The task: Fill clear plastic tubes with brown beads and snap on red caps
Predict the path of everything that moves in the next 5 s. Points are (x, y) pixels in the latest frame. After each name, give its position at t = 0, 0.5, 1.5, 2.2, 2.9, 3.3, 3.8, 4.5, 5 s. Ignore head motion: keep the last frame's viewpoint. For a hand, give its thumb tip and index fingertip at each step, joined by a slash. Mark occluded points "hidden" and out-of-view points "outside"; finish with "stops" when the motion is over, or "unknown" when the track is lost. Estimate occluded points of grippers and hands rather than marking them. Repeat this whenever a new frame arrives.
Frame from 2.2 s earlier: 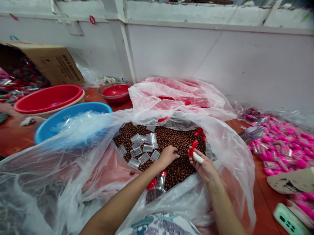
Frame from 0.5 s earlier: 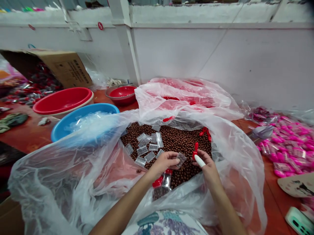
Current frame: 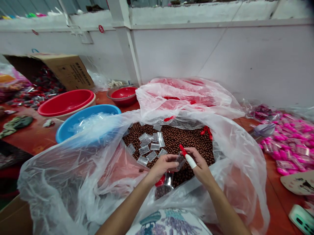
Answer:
clear plastic tube: (180, 163) (175, 162) (172, 162) (177, 164) (171, 168) (171, 174) (171, 179) (164, 189) (164, 189)
red cap: (183, 151) (181, 152) (169, 152) (173, 153) (169, 157) (171, 165) (170, 170) (164, 179) (164, 179)
clear plastic tube: hidden hidden hidden hidden hidden hidden hidden (168, 156) (181, 152)
red cap: hidden hidden hidden hidden hidden hidden hidden (206, 130) (203, 141)
left hand: (179, 164)/(181, 157) (177, 164)/(178, 157) (174, 164)/(175, 157) (178, 167)/(179, 157) (165, 154)/(175, 155) (170, 158)/(178, 167) (171, 162)/(178, 162) (168, 159)/(170, 152) (181, 155)/(183, 148)
right hand: (188, 157)/(184, 150) (188, 158)/(185, 150) (179, 160)/(176, 153) (183, 159)/(180, 155) (175, 174)/(172, 160) (176, 178)/(174, 160) (175, 181)/(170, 164) (206, 139)/(203, 130) (202, 143)/(200, 135)

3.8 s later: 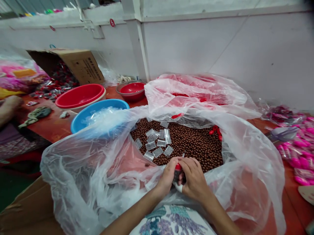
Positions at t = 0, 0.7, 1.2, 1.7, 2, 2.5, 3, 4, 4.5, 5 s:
clear plastic tube: (178, 176) (170, 185) stops
red cap: (178, 167) (171, 176) stops
clear plastic tube: hidden (174, 153) (187, 150) (187, 150) (184, 152) (182, 160) (181, 159) (177, 166) (176, 168) (179, 169)
red cap: hidden (216, 129) (211, 141) (207, 150) (199, 150) (191, 152) (190, 154) (180, 160) stops
left hand: (177, 160)/(184, 159) (174, 155)/(176, 149) (188, 153)/(189, 146) (189, 153)/(189, 148) (185, 156)/(184, 150) (182, 163)/(183, 157) (181, 163)/(182, 156) (178, 158)/(182, 160) (174, 152)/(182, 153) (178, 155)/(183, 152)
right hand: (181, 178)/(177, 161) (214, 138)/(213, 129) (211, 142)/(209, 134) (209, 154)/(207, 146) (200, 155)/(198, 146) (193, 155)/(189, 148) (192, 158)/(187, 148) (181, 170)/(179, 158) (183, 167)/(183, 154) (177, 172)/(178, 156)

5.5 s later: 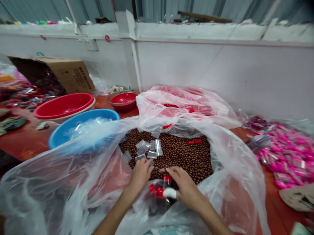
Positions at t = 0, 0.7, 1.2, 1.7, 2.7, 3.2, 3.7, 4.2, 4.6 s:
clear plastic tube: hidden (165, 163) (177, 162) (179, 169) (185, 169) (180, 171) (178, 171) (175, 176) (170, 182)
red cap: hidden (189, 151) (196, 164) (199, 166) (199, 164) (190, 161) (181, 162) (172, 165) (172, 168)
left hand: (154, 165)/(156, 160) (168, 163)/(168, 160) (180, 165)/(180, 159) (180, 168)/(180, 166) (184, 174)/(187, 167) (180, 176)/(182, 169) (179, 175)/(179, 167) (171, 168)/(175, 168) (169, 165)/(176, 170)
right hand: (173, 185)/(168, 168) (189, 156)/(186, 150) (198, 168)/(195, 159) (201, 171)/(199, 162) (200, 170)/(199, 160) (193, 169)/(190, 158) (189, 173)/(182, 163) (177, 179)/(176, 164) (173, 186)/(172, 170)

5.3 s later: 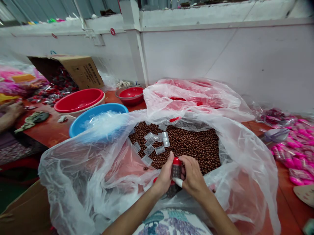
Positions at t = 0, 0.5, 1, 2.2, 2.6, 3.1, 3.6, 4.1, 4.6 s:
bunch of filled red-capped tubes: (170, 189) (170, 189) (165, 186) (171, 186) (162, 188) (159, 192) (154, 190) (154, 190) (154, 183)
left hand: (175, 156)/(184, 166) (175, 160)/(179, 156) (161, 188)/(158, 183) (175, 206)/(168, 173) (168, 204)/(162, 176) (163, 204)/(158, 183) (159, 205)/(152, 181) (159, 204)/(154, 181) (154, 192)/(149, 174)
right hand: (180, 174)/(179, 158) (181, 176)/(174, 161) (177, 183)/(176, 167) (184, 189)/(184, 170) (177, 185)/(176, 166) (171, 188)/(172, 168) (165, 188)/(167, 167) (164, 186)/(165, 166) (165, 177)/(163, 171)

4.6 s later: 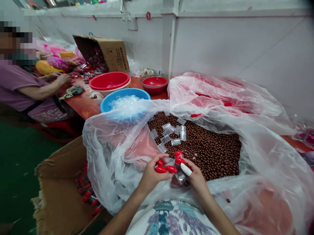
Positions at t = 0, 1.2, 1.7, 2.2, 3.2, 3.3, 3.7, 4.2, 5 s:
bunch of filled red-capped tubes: (172, 167) (140, 162) (16, 173) hidden hidden hidden hidden hidden hidden
filled red-capped tube: hidden hidden hidden hidden (187, 175) (187, 176) (128, 159) hidden hidden
filled red-capped tube: hidden (181, 157) (179, 158) (179, 158) (180, 155) (180, 155) (181, 156) (176, 159) (170, 171)
left hand: (170, 176)/(167, 158) (146, 158)/(146, 152) (36, 158)/(13, 163) (68, 152)/(46, 151) (186, 185)/(175, 153) (186, 186)/(174, 154) (126, 163)/(119, 147) (99, 159)/(90, 148) (179, 170)/(178, 162)
right hand: (182, 165)/(179, 160) (183, 167)/(182, 160) (179, 169)/(177, 161) (178, 170)/(176, 162) (180, 168)/(179, 160) (181, 169)/(179, 160) (181, 171)/(180, 163) (177, 178)/(177, 167) (184, 174)/(182, 166)

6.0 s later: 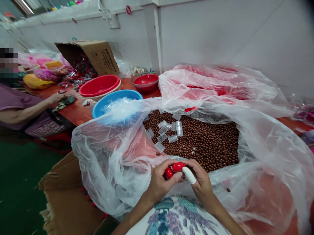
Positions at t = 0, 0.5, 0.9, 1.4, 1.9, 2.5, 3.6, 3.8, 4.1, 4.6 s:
filled red-capped tube: (168, 174) (170, 177) (173, 169) (174, 164) (167, 162) (164, 159) (171, 156) (172, 158) (174, 158) (175, 160)
bead-filled clear tube: (179, 171) (181, 176) (183, 168) (183, 163) (174, 158) (171, 155) (179, 152) (181, 155) (183, 157) (185, 159)
red cap: hidden hidden hidden hidden hidden hidden (193, 133) (193, 141) (187, 149) (190, 151)
left hand: (180, 175)/(181, 166) (182, 185)/(178, 183) (184, 174)/(182, 174) (185, 167)/(186, 161) (178, 162)/(179, 156) (173, 158)/(174, 152) (182, 155)/(181, 148) (185, 158)/(184, 150) (185, 159)/(187, 151) (185, 161)/(188, 152)
right hand: (186, 172)/(181, 164) (177, 180)/(175, 174) unknown

